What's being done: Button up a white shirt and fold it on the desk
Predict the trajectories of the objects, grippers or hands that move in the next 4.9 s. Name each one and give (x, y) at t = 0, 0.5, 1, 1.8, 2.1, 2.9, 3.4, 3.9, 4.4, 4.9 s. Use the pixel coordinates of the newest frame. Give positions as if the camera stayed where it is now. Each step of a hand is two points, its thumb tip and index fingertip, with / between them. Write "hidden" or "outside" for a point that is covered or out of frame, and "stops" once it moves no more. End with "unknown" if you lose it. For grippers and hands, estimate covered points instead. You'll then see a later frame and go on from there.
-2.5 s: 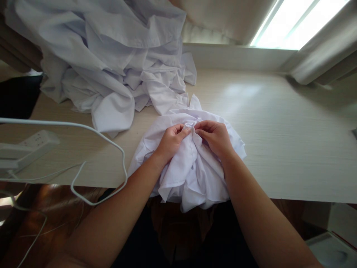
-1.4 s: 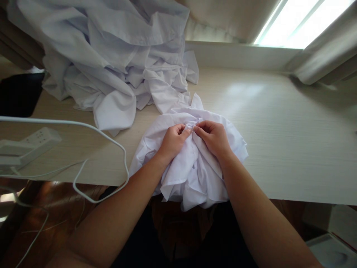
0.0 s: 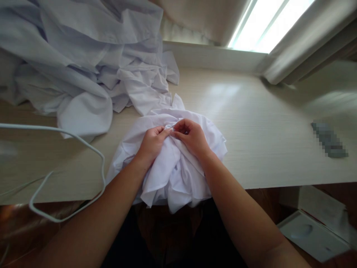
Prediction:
left hand: (173, 129)/(173, 134) (176, 128)/(177, 130) (177, 128)/(178, 127) (177, 129)/(178, 128) (176, 129)/(178, 130) (174, 130)/(176, 131) stops
right hand: (172, 133)/(174, 131) (179, 130)/(176, 130) (180, 130)/(178, 128) (178, 131)/(176, 130) (177, 132)/(174, 131) (174, 132)/(173, 132) stops

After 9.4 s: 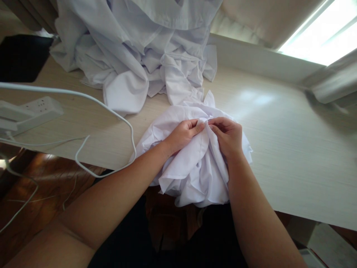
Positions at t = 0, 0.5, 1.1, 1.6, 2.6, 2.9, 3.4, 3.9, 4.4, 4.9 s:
right hand: (209, 127)/(208, 124) (209, 127)/(208, 124) (208, 127)/(208, 124) (209, 127)/(208, 124) (208, 127)/(208, 123) (207, 128)/(209, 124) (207, 127)/(208, 124) (206, 129)/(206, 125) (203, 130)/(204, 127) (202, 130)/(203, 127)

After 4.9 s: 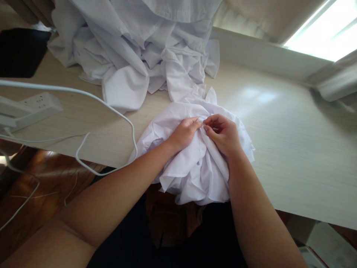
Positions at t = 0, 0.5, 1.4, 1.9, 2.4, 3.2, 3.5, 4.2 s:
left hand: (204, 122)/(207, 127) (203, 123)/(201, 130) (203, 122)/(202, 129) (203, 122)/(202, 131) (203, 122)/(199, 131) (206, 122)/(205, 131) (207, 122)/(206, 129) (204, 120)/(200, 127)
right hand: (204, 128)/(205, 124) (203, 129)/(205, 124) (204, 128)/(205, 124) (204, 129)/(204, 125) (203, 130)/(203, 125) (205, 128)/(207, 124) (208, 126)/(210, 124) (208, 129)/(211, 135)

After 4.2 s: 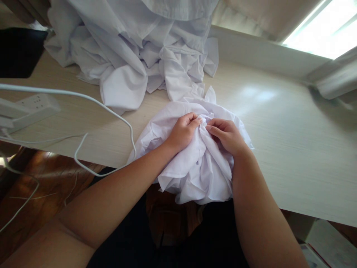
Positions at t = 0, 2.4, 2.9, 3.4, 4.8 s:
white button-up shirt: (197, 147) (212, 146) (227, 140) (229, 139) (235, 142)
left hand: (203, 119)/(199, 126) (204, 119)/(196, 124) (201, 117)/(196, 124) (176, 95)/(175, 106) (201, 111)/(192, 115)
right hand: (207, 128)/(210, 134) (249, 116)/(230, 131) unknown

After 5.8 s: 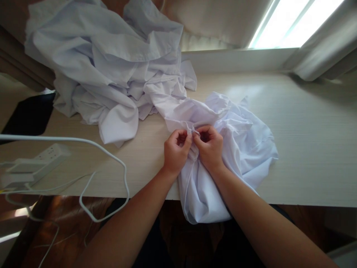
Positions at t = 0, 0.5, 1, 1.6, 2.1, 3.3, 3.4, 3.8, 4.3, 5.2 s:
left hand: (192, 135)/(191, 136) (188, 131)/(189, 134) (185, 132)/(185, 133) (186, 132)/(186, 133) (186, 131)/(186, 133) (188, 133)/(188, 134) stops
right hand: (193, 133)/(196, 133) (194, 132)/(190, 132) (191, 134)/(190, 131) (190, 135)/(188, 134) (189, 135)/(188, 135) (189, 134)/(189, 133) (189, 134)/(189, 133) (189, 134)/(189, 133) (192, 134)/(190, 133) (190, 135)/(188, 135)

